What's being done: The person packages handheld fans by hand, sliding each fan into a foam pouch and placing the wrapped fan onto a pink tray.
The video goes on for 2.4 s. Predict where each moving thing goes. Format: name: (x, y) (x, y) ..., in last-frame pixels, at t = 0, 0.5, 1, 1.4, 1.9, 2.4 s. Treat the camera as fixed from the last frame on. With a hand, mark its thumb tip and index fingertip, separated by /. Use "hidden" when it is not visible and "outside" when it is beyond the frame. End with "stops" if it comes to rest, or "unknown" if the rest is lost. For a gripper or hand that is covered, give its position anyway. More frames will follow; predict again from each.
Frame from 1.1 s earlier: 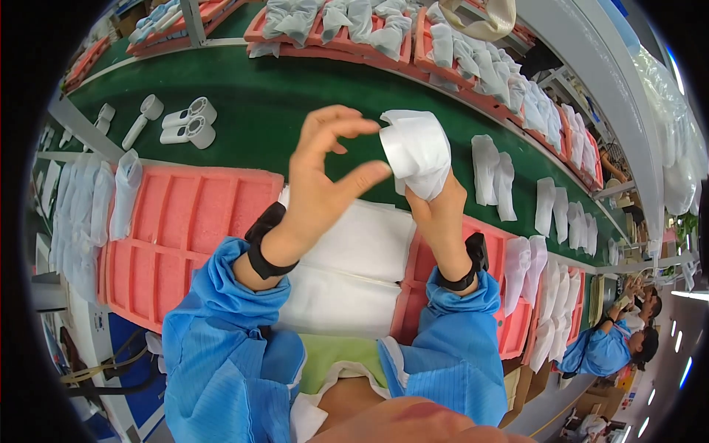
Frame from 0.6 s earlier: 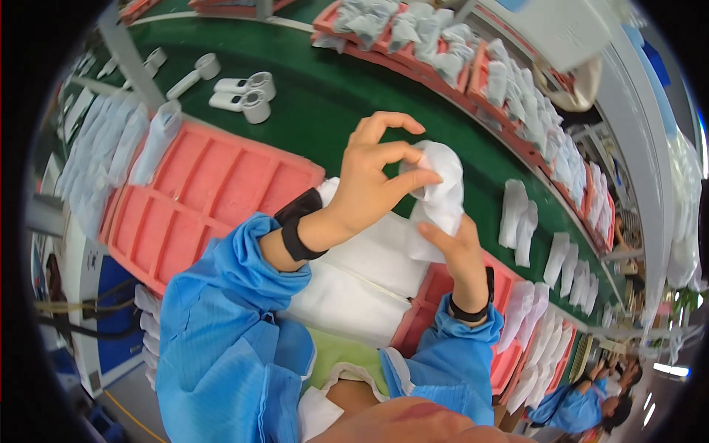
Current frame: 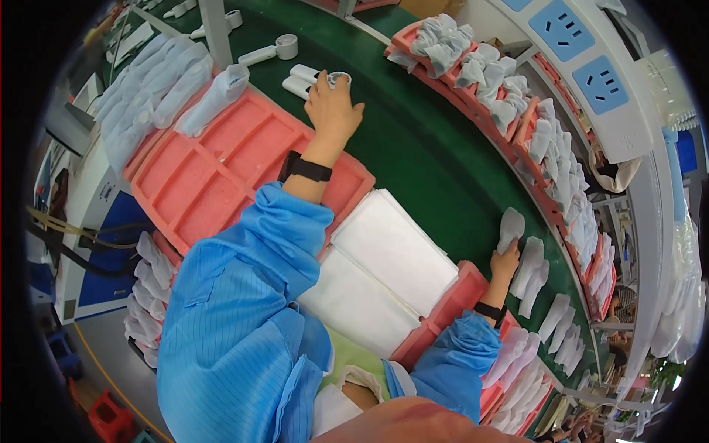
white handheld fan wrapped in foam pouch: (510, 231) (522, 249) stops
white handheld fan: (309, 92) (406, 159) (491, 229) (525, 255) (501, 257) (513, 242)
white foam pouch: hidden hidden (401, 239) (405, 259) (469, 228) (491, 225)
left hand: (357, 99)/(347, 77) (421, 177)/(426, 142) (448, 284)/(458, 270) (432, 278)/(432, 269) (481, 221)/(480, 225) (467, 270)/(495, 258)
right hand: (494, 252)/(512, 242) (454, 230)/(486, 207) (477, 231)/(499, 221) (516, 262)/(539, 246) (462, 270)/(498, 232) (476, 243)/(515, 220)

